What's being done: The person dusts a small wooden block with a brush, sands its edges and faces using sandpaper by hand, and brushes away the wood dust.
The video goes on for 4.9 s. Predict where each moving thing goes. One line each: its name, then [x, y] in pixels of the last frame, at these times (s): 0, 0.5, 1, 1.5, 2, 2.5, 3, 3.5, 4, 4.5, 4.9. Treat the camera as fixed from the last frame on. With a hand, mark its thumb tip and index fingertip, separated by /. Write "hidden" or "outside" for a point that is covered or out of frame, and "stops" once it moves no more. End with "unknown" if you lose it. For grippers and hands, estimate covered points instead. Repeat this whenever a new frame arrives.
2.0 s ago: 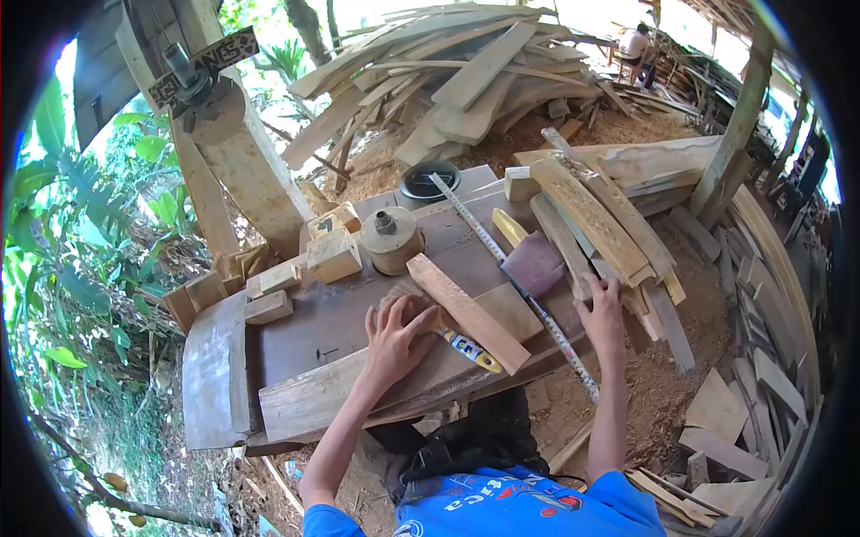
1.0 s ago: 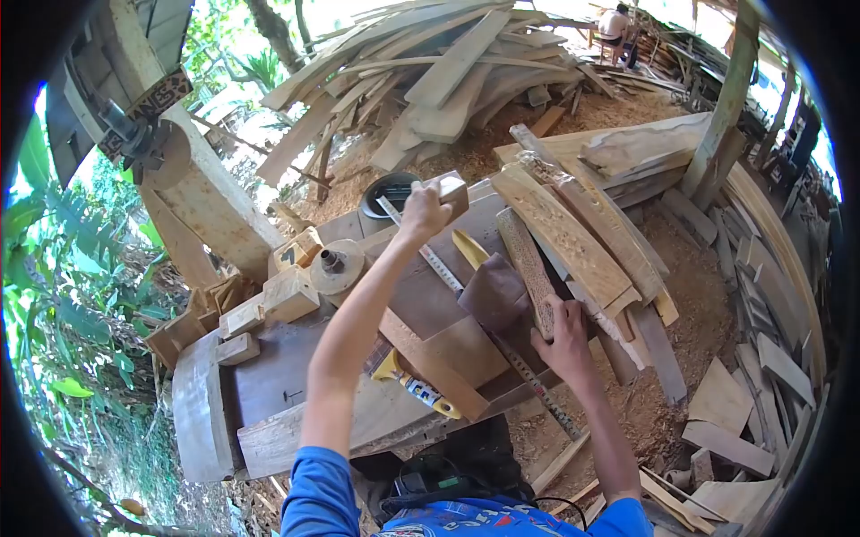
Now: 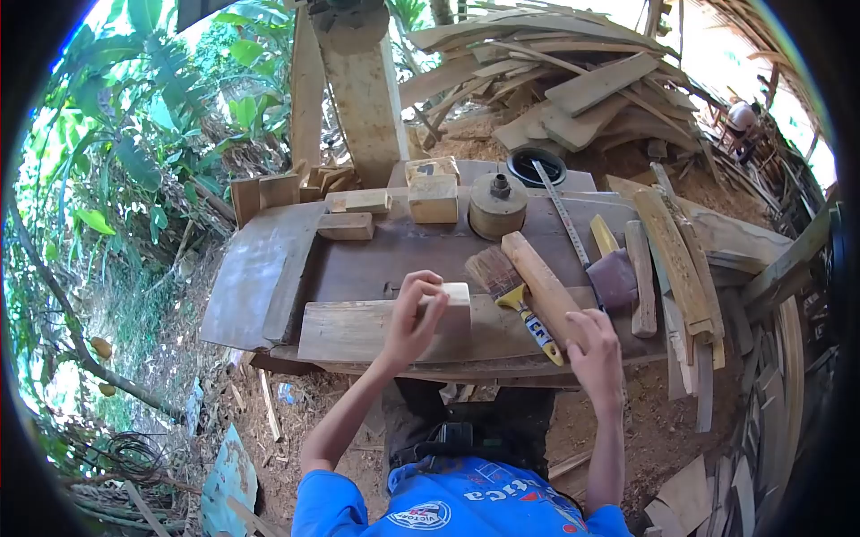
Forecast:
small wooden block: [447, 309] [453, 325] [452, 330] [451, 335] [450, 340] [450, 340] [450, 340] [458, 327] [443, 320] [441, 312] [434, 314]
maroon sandpaper: [613, 279] [610, 276] [609, 284] [609, 284] [609, 284] [609, 284] [609, 284] [614, 278] [522, 296] [415, 364] [438, 353]
left hand: [445, 297]/[441, 295] [458, 356]/[455, 323] [337, 297]/[456, 302] outside/[526, 491] outside/[498, 519] outside outside [442, 330]/[463, 303] [463, 337]/[435, 318] [447, 343]/[429, 327] [454, 331]/[433, 317]
right hand: [571, 342]/[574, 316] [615, 285]/[628, 260] [706, 355]/[633, 281] [685, 412]/[615, 360] [705, 451]/[652, 418] [666, 493]/[616, 473] [675, 461]/[634, 453] [614, 280]/[633, 249] [531, 297]/[516, 269] [423, 391]/[407, 344] [439, 375]/[422, 332]

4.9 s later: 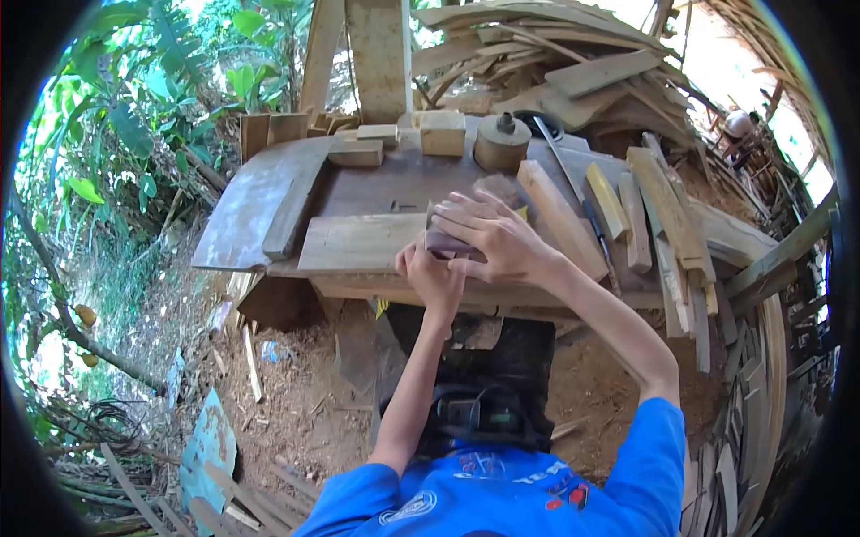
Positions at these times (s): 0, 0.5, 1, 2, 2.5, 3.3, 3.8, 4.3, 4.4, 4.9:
small wooden block: [443, 222] [373, 250] [486, 209] [452, 225] [438, 224] [423, 207] [419, 212] [425, 207] [427, 207] [432, 225]
maroon sandpaper: [454, 236] [472, 232] [478, 240] [431, 241] [419, 232] [430, 241] stops
left hand: [463, 237]/[443, 222] [354, 239]/[360, 225] [460, 260]/[449, 222] [406, 232]/[406, 215] [413, 258]/[420, 212] [411, 268]/[407, 197] [413, 268]/[403, 199] [437, 283]/[415, 237] [437, 284]/[415, 241] [440, 283]/[414, 252]
right hand: [452, 264]/[438, 220] [479, 227]/[491, 195] [492, 205]/[499, 178] [452, 256]/[447, 199] [439, 247]/[435, 194] [420, 238]/[421, 189] [424, 242]/[416, 190] [423, 232]/[417, 185] [431, 238]/[421, 193] [442, 234]/[426, 195]

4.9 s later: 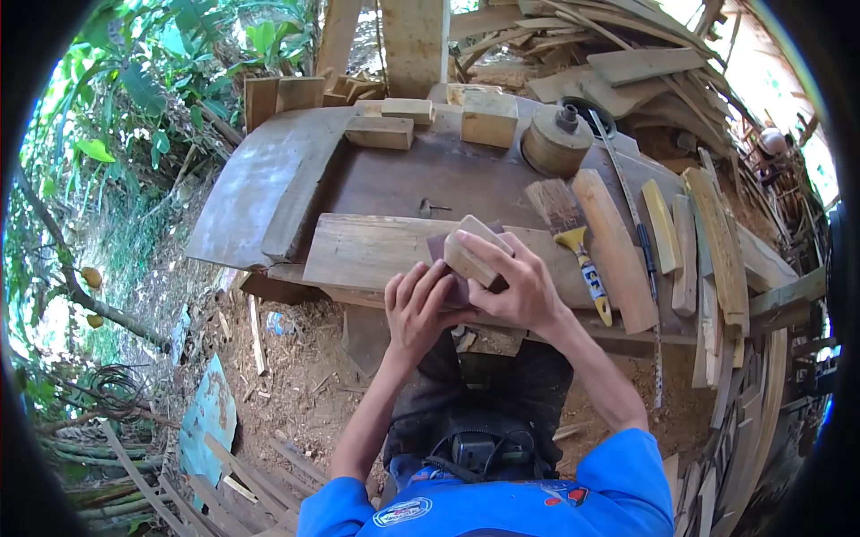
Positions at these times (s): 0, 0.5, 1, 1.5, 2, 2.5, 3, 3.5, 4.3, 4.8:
small wooden block: [476, 251] [463, 248] [484, 211] [479, 256] [479, 257] [483, 261] [485, 247] [501, 231] [496, 249] [495, 256]
maroon sandpaper: [460, 266] [457, 267] [474, 266] [461, 264] [460, 264] [461, 286] [463, 274] stops
right hand: [487, 263]/[474, 217] [473, 267]/[456, 225] [488, 235]/[482, 186] [484, 278]/[478, 232] [482, 276]/[478, 231] [484, 287]/[475, 246] [487, 274]/[479, 233] [498, 259]/[501, 211] [492, 275]/[496, 233] [503, 270]/[496, 227]

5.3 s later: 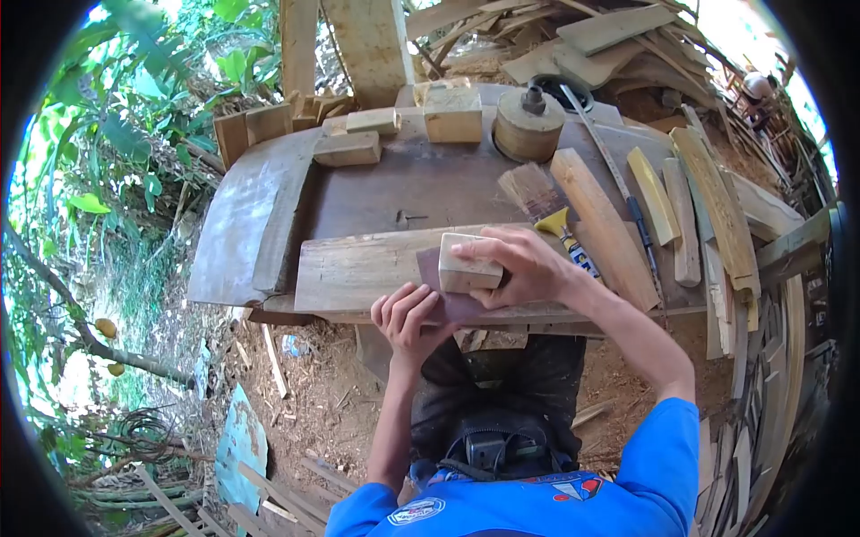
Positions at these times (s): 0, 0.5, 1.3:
small wooden block: [469, 263] [479, 251] [469, 228]
maroon sandpaper: [454, 287] [491, 274] [469, 278]
left hand: [459, 316]/[433, 295] [489, 235]/[478, 224] [468, 212]/[466, 197]
right hand: [482, 296]/[455, 252] [488, 307]/[505, 210] [482, 311]/[496, 213]

